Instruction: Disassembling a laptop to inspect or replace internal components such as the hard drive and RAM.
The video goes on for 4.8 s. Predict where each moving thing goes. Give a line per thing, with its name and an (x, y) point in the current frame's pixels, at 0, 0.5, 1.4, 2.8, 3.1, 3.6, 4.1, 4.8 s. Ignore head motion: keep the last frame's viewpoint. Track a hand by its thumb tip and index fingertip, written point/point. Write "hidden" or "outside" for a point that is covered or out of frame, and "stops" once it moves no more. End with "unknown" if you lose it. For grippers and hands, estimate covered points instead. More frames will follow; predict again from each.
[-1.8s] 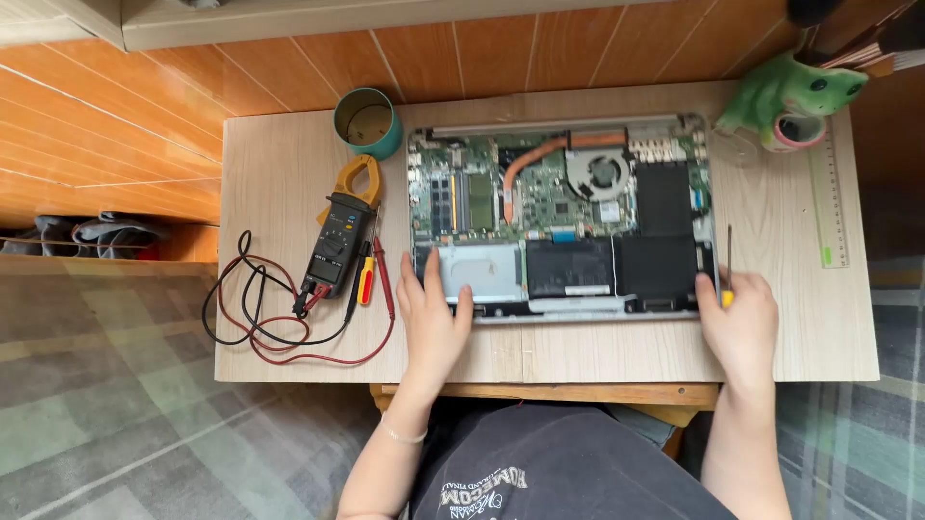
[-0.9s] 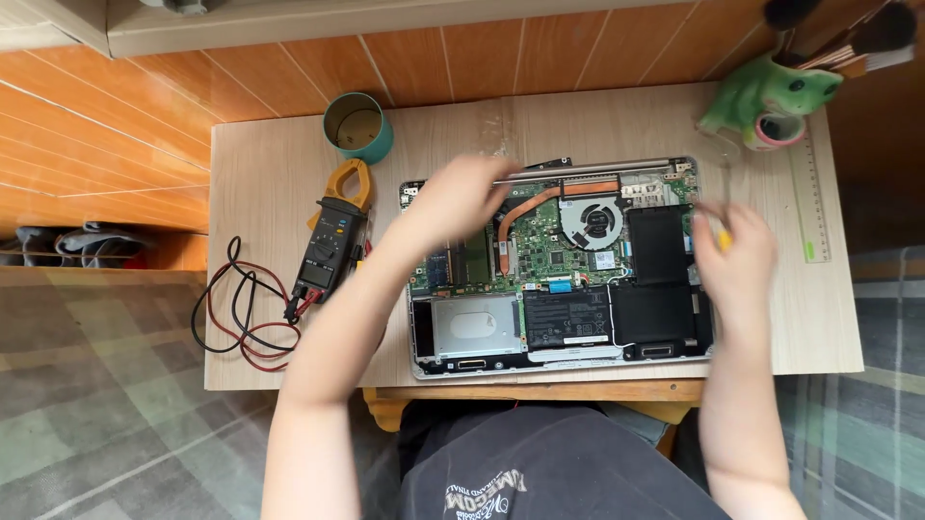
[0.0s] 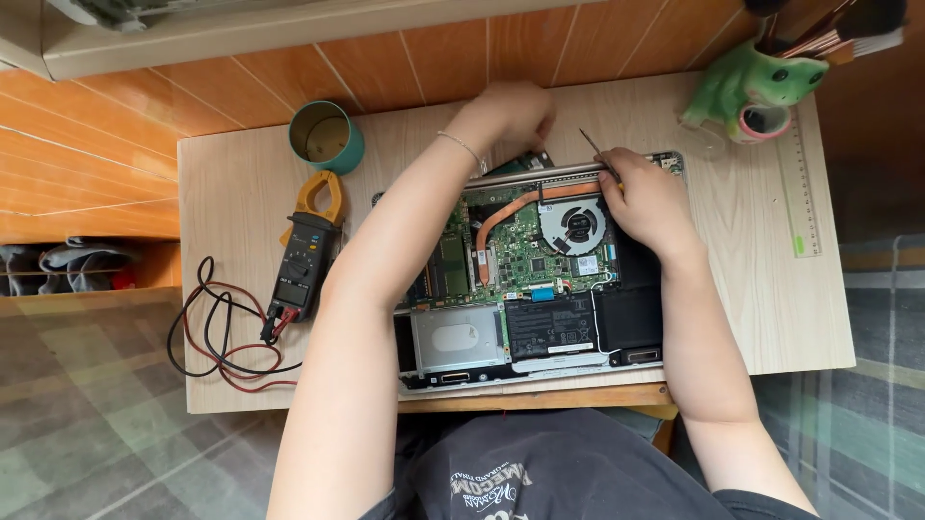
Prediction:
2.5-inch hard drive: (520, 163) (549, 152) (545, 152) (451, 344) (448, 347) (455, 352) (482, 358) (445, 363)
yellow and blue screwdriver: (610, 170) (605, 167) (610, 179) (625, 195) (558, 332) (519, 345) (509, 362) (545, 361)
left hand: (535, 153)/(535, 142) (550, 172)/(532, 92) (519, 167)/(541, 141) (463, 387)/(461, 356) (406, 368)/(396, 348) (427, 384)/(389, 337) (465, 395)/(447, 346) (414, 373)/(420, 358)
right hand: (604, 174)/(601, 160) (604, 175)/(601, 161) (602, 184)/(596, 166) (608, 196)/(602, 177) (526, 335)/(522, 313) (488, 362)/(483, 312) (474, 383)/(485, 322) (509, 362)/(516, 318)

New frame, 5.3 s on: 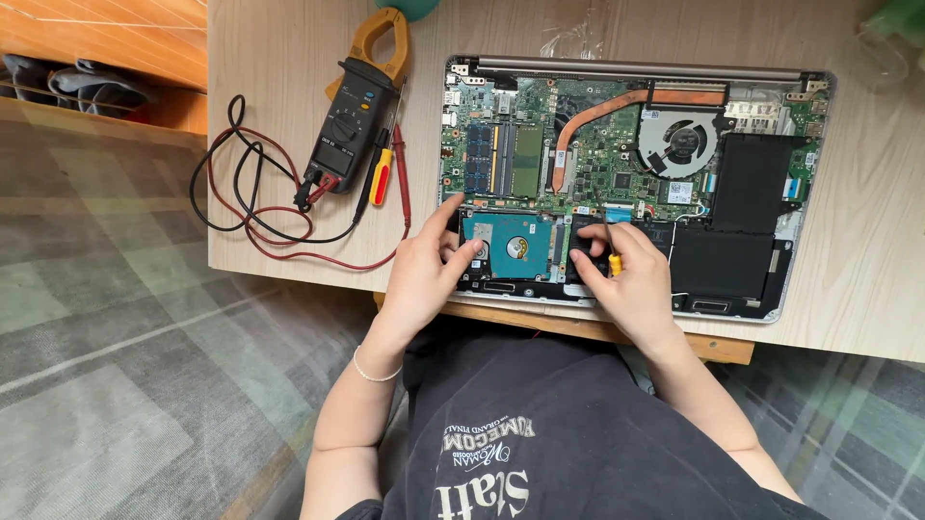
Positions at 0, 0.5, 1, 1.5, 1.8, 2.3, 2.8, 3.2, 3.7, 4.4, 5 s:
2.5-inch hard drive: (512, 246) (513, 247) (509, 248) (415, 235) (484, 253) (540, 247) (522, 253) (511, 244) stops
yellow and blue screwdriver: (613, 257) (600, 254) (594, 248) (609, 254) (593, 261) (619, 254) (599, 241) (618, 239) (592, 243) (573, 236) (592, 245)
left hand: (476, 244)/(459, 199) (480, 246)/(463, 206) (479, 259)/(468, 204) (405, 243)/(387, 229) (488, 251)/(480, 238) (576, 317)/(580, 266) (491, 241)/(483, 198) (479, 231)/(471, 201) (481, 225)/(468, 196) (484, 228)/(459, 188) (455, 234)/(452, 216)
right hand: (577, 255)/(586, 235) (568, 254)/(574, 220) (561, 250)/(563, 210) (572, 252)/(571, 224) (563, 262)/(551, 245) (582, 253)/(574, 229) (563, 243)/(556, 221) (580, 239)/(587, 219) (549, 246)/(559, 213) (538, 248)/(556, 216) (555, 254)/(561, 217)

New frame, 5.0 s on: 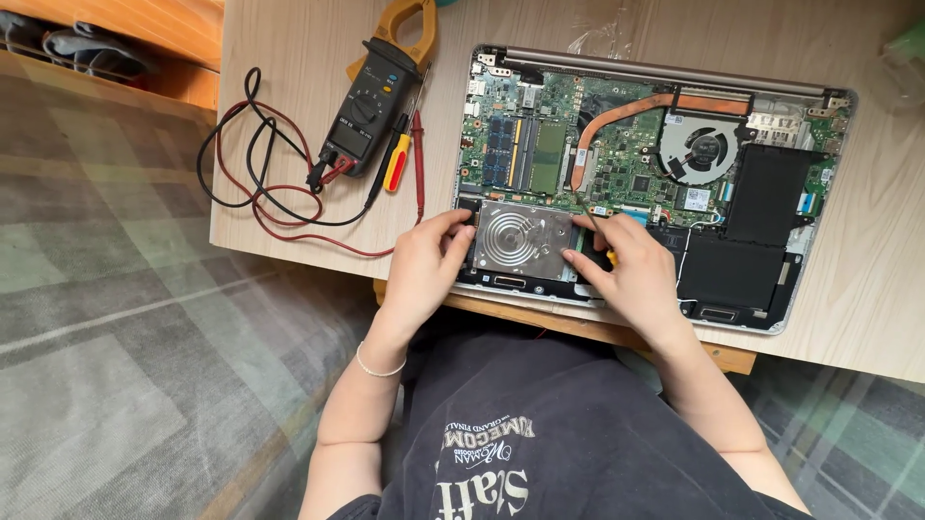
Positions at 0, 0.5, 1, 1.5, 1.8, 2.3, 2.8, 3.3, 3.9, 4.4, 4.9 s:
2.5-inch hard drive: (522, 241) (523, 242) (529, 247) (484, 251) (521, 240) (536, 248) (517, 236) (523, 238) (546, 238) outside outside
yellow and blue screwdriver: (606, 247) (607, 251) (608, 249) (624, 249) (620, 247) (613, 246) (601, 248) (610, 245) (633, 249) (703, 259) (712, 242)
left hand: (468, 228)/(466, 210) (483, 242)/(471, 219) (512, 265)/(490, 217) (483, 201)/(479, 176) (555, 211)/(547, 200) (558, 219)/(550, 206) (471, 226)/(465, 205) (479, 225)/(477, 212) (514, 221)/(495, 226) outside (690, 222)/(688, 195)
right hand: (567, 254)/(575, 217) (575, 257)/(574, 225) (575, 257)/(575, 223) (586, 249)/(588, 221) (585, 246)/(587, 218) (578, 246)/(583, 213) (567, 251)/(577, 205) (577, 246)/(579, 207) (599, 248)/(604, 212) (673, 243)/(676, 226) (725, 221)/(691, 209)

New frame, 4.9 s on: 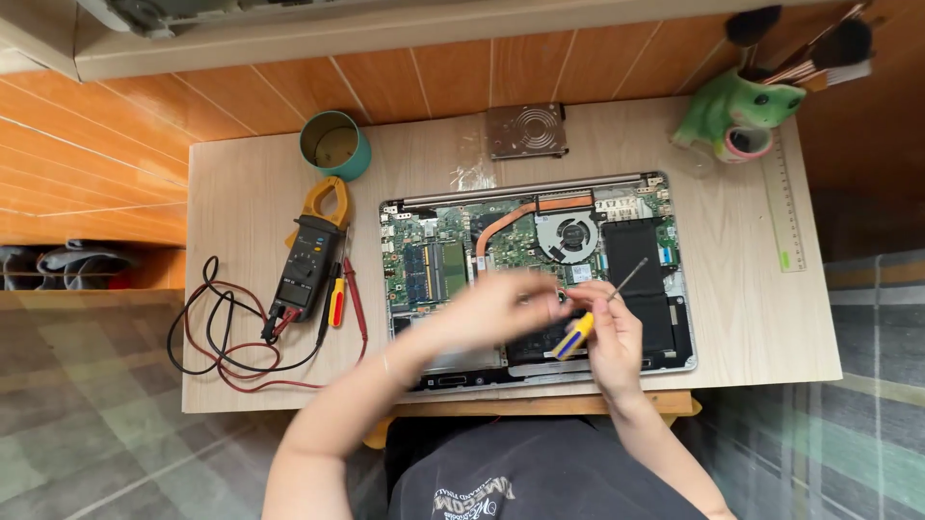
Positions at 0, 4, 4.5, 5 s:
yellow and blue screwdriver: (593, 318) (347, 273) stops
yellow and red screwdriver: (338, 290) (336, 297) (357, 278) (346, 273)
left hand: (558, 311)/(557, 286) (335, 308)/(316, 312) (356, 293)/(338, 292) (349, 286)/(334, 283)

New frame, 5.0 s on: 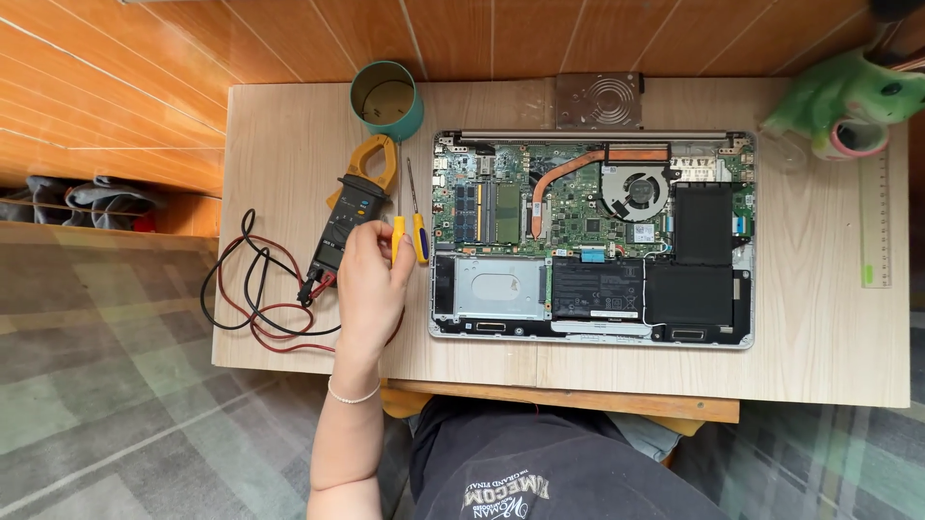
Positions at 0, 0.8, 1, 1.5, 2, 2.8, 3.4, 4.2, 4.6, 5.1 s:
yellow and blue screwdriver: (418, 222) (418, 222) (418, 222) (418, 222) (418, 222) (418, 222) (381, 228) (458, 200) (467, 202) (470, 207)
yellow and red screwdriver: (397, 228) (414, 258) (431, 256) (469, 256) (437, 214) (374, 218) (380, 204) stops
left hand: (408, 239)/(391, 235) (421, 264)/(416, 238) (438, 265)/(433, 244) (464, 278)/(459, 255) (451, 245)/(445, 220) (420, 257)/(412, 239) (388, 246)/(378, 229) (451, 226)/(453, 204) (467, 248)/(466, 222) (457, 250)/(459, 217)
right hand: outside (484, 277)/(490, 212) (487, 280)/(494, 213) (487, 279)/(489, 213) (491, 272)/(486, 221) stops

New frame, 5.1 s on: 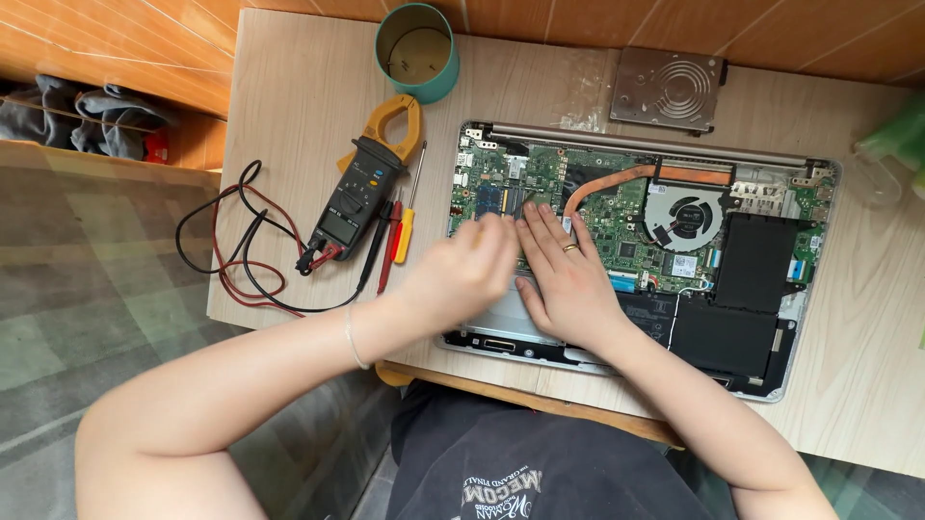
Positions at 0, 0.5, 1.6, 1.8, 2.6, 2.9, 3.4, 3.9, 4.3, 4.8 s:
yellow and blue screwdriver: (512, 217) hidden hidden hidden (547, 178) (494, 221) (530, 230) (589, 234) (542, 110) (529, 89)
green RAM module: (532, 202) (532, 202) (532, 202) (532, 202) (532, 202) (532, 202) (533, 242) (536, 183) (538, 142) (540, 97)
left hand: (487, 255)/(495, 220) (512, 233)/(512, 226) (459, 277)/(468, 262) (463, 278)/(472, 267) (534, 202)/(548, 203) (487, 249)/(486, 225) (547, 263)/(517, 239) (562, 244)/(561, 232) (519, 119)/(523, 108) (500, 94)/(511, 83)
right hand: (520, 280)/(522, 220) (521, 282)/(523, 243) (534, 259)/(528, 225) (535, 258)/(529, 225) (540, 263)/(532, 227) (538, 268)/(550, 205) (540, 272)/(560, 199) (552, 264)/(598, 187) (553, 265)/(611, 192) (553, 269)/(571, 222)

